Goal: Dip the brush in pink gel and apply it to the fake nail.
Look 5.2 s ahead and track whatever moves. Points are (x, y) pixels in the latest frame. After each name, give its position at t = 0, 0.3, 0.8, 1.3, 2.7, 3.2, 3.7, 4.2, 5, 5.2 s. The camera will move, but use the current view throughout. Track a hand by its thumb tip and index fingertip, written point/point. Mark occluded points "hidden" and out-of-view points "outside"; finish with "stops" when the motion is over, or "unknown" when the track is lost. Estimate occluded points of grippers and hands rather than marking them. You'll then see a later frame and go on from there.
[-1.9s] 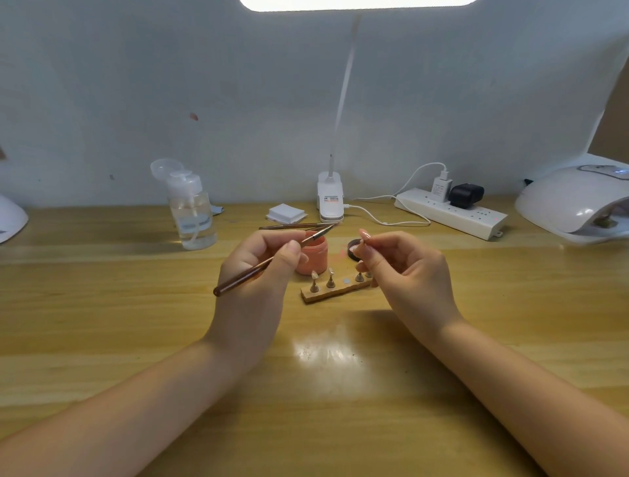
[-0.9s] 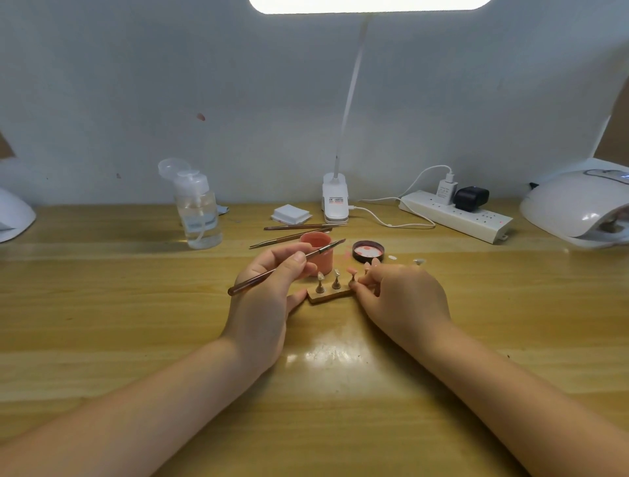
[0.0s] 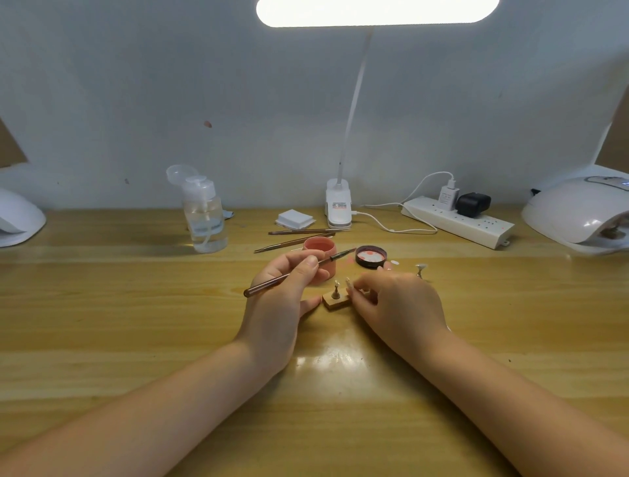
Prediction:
brown-handled nail brush: (300, 271) (273, 229) (305, 216) (279, 210) (297, 310) (299, 297) (295, 305) (297, 296) (297, 290) (291, 297)
fake nail on a small metal stand: (350, 287) (348, 289) (348, 286) (349, 286) (353, 270) (354, 266) stops
left hand: (316, 261)/(331, 258) (282, 219)/(295, 229) (311, 223)/(309, 228) (292, 212)/(300, 216) (323, 292)/(331, 289) (321, 283)/(331, 275) (322, 288)/(331, 284) (322, 280)/(331, 272) (320, 279)/(331, 270) (315, 282)/(327, 279)
right hand: (349, 280)/(347, 282) (346, 288)/(346, 289) (351, 290)/(347, 288) (351, 289)/(347, 284) (356, 277)/(353, 272) (356, 275)/(354, 271) (355, 275)/(353, 269) (357, 273)/(356, 265) stops

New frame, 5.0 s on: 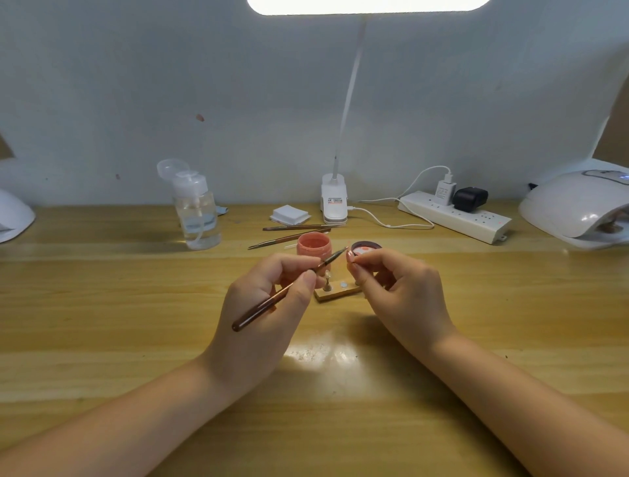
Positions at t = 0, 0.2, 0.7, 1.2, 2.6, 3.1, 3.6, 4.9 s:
brown-handled nail brush: (290, 287) (284, 294) (292, 288) (290, 300) (277, 267) (286, 281) (269, 250) (262, 208)
fake nail on a small metal stand: (351, 259) (352, 258) (351, 259) (353, 259) (367, 225) (364, 226) (358, 250) (345, 265)
left hand: (313, 276)/(324, 266) (308, 279)/(320, 276) (315, 277)/(325, 264) (321, 281)/(327, 276) (302, 251)/(316, 243) (322, 260)/(332, 250) (291, 239)/(304, 242) (271, 213)/(283, 218)
right hand: (352, 268)/(351, 260) (353, 269)/(349, 260) (350, 269)/(348, 262) (352, 269)/(350, 262) (364, 235)/(361, 227) (361, 237)/(358, 227) (357, 257)/(355, 255) (348, 273)/(348, 272)

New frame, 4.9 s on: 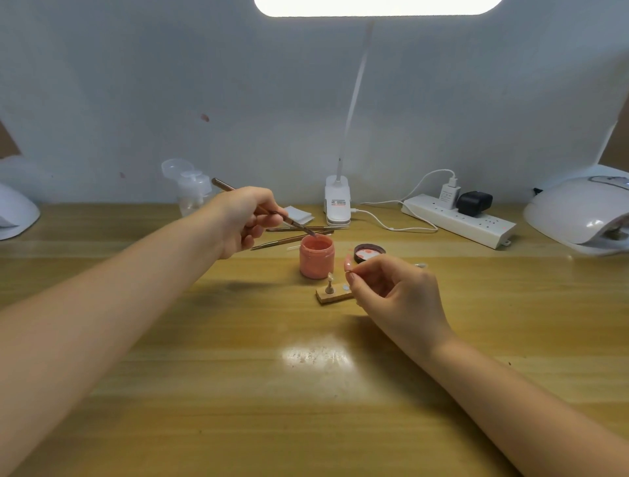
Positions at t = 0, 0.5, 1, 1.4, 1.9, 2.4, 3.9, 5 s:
brown-handled nail brush: (265, 208) (288, 219) (284, 211) (288, 206) (261, 214) (283, 289) (267, 262) (274, 206)
left hand: (274, 214)/(287, 220) (301, 223)/(299, 226) (293, 218)/(295, 222) (297, 211)/(298, 216) (272, 213)/(289, 215) (309, 275)/(320, 265) (292, 253)/(305, 255) (284, 207)/(288, 215)

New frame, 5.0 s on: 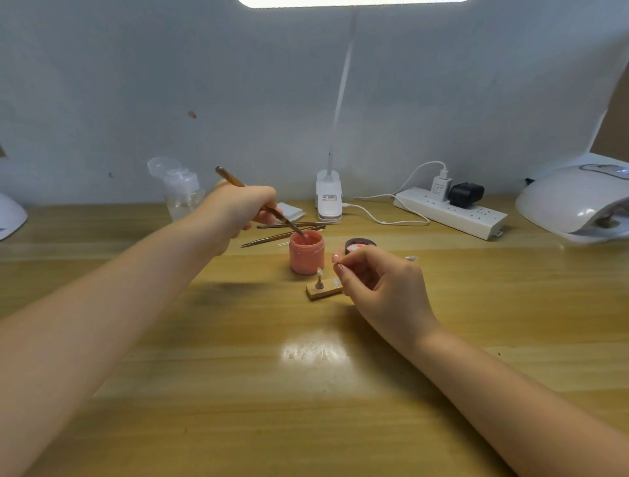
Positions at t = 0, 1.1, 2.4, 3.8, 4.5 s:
brown-handled nail brush: (262, 203) (263, 247) (272, 277) (278, 288) (278, 283)
left hand: (272, 203)/(277, 211) (279, 238)/(293, 233) (294, 263)/(310, 262) (308, 270)/(319, 270) (299, 269)/(315, 268)

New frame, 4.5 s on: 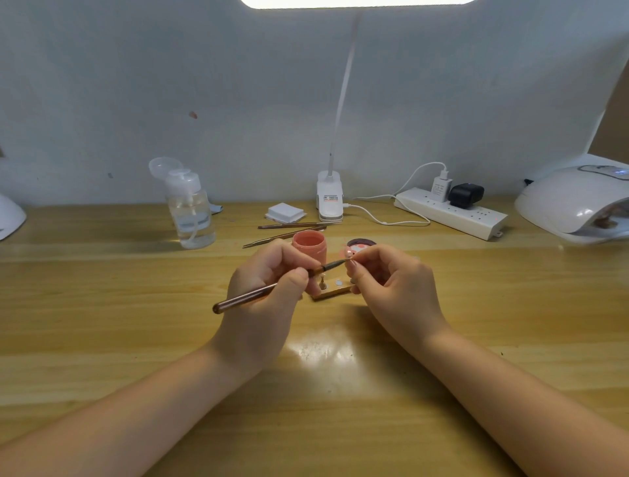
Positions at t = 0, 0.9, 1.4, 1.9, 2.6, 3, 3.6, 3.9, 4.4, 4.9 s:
brown-handled nail brush: (282, 284) (285, 273) (276, 277) (271, 263) (277, 266) (282, 268) (264, 253) (261, 210) (297, 207) (266, 208)
fake nail on a small metal stand: (349, 256) (347, 256) (351, 254) (341, 265) (343, 277) hidden hidden hidden hidden hidden
fake nail on a small metal stand: (322, 281) (322, 281) (322, 281) (322, 281) (322, 281) (329, 282) (333, 283) (341, 276) stops
left hand: (303, 270)/(320, 269) (304, 260)/(320, 256) (296, 262)/(313, 266) (284, 247)/(297, 244) (291, 255)/(304, 248) (297, 257)/(309, 251) (275, 240)/(293, 240) (280, 203)/(289, 210) (304, 213)/(303, 217) (276, 213)/(280, 216)
right hand: (349, 263)/(348, 258) (349, 263)/(349, 260) (351, 265)/(348, 256) (341, 269)/(342, 271) (336, 282)/(344, 286) (326, 281)/(327, 281) (335, 279)/(335, 281) (343, 281)/(340, 279) (337, 285)/(335, 285) (339, 285)/(336, 284)

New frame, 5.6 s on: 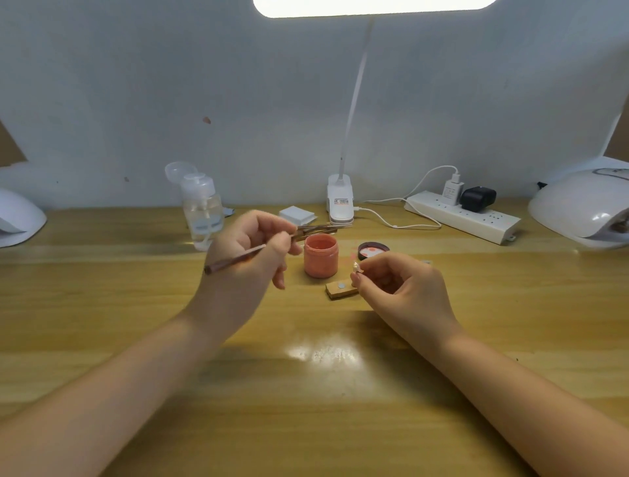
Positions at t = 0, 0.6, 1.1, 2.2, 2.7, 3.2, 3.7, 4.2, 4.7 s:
brown-handled nail brush: (268, 248) (297, 306) (300, 298) (303, 215) (274, 205) (248, 223) (298, 297) (300, 300) (296, 310)
left hand: (286, 237)/(292, 232) (320, 290)/(334, 280) (325, 285)/(332, 270) (314, 223)/(310, 229) (282, 208)/(295, 215) (261, 216)/(276, 218) (322, 285)/(334, 265) (325, 288)/(336, 273) (322, 291)/(336, 282)

